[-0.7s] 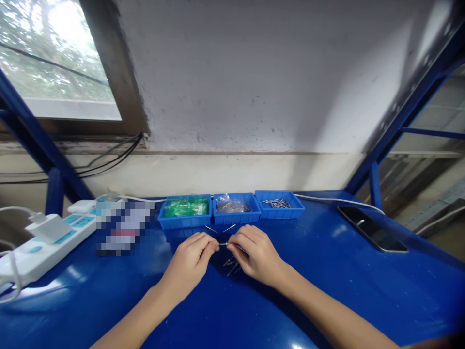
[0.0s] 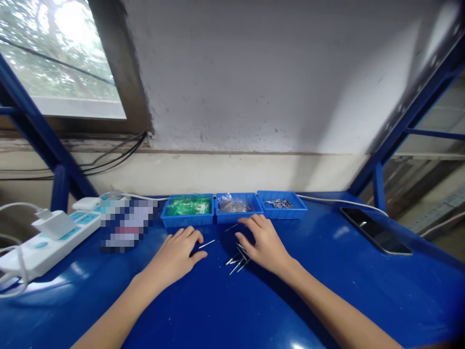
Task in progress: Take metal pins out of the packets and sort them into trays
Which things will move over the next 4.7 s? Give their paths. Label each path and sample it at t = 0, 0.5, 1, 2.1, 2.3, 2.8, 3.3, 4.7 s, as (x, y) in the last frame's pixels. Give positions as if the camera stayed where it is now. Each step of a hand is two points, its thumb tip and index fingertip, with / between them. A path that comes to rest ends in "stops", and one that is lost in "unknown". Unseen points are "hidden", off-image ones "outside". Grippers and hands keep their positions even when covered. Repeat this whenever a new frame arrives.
thin metal pin: (207, 243) (224, 248) (228, 242) hidden hidden hidden hidden hidden
left hand: (204, 246)/(202, 246) (217, 241)/(216, 255) (217, 243)/(218, 255) (215, 245)/(217, 253) (217, 244)/(218, 253) (219, 246)/(222, 248) (220, 249)/(217, 266) (222, 248)/(223, 255)
right hand: (241, 232)/(239, 222) (232, 248)/(230, 249) (232, 249)/(232, 243) (244, 232)/(242, 225) (234, 246)/(232, 245) (234, 247)/(233, 251) (229, 253)/(229, 258) (241, 238)/(243, 244)

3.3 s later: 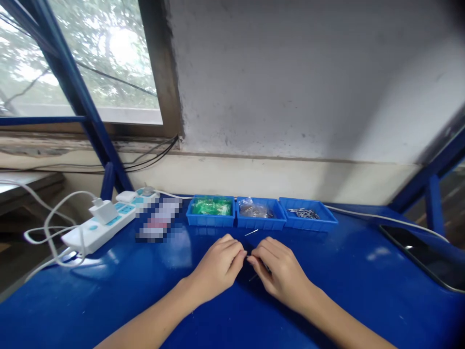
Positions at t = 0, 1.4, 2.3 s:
left hand: (242, 251)/(239, 268) (243, 250)/(244, 258) (241, 243)/(240, 257)
right hand: (252, 257)/(252, 262) (265, 243)/(265, 249) (257, 251)/(254, 253)

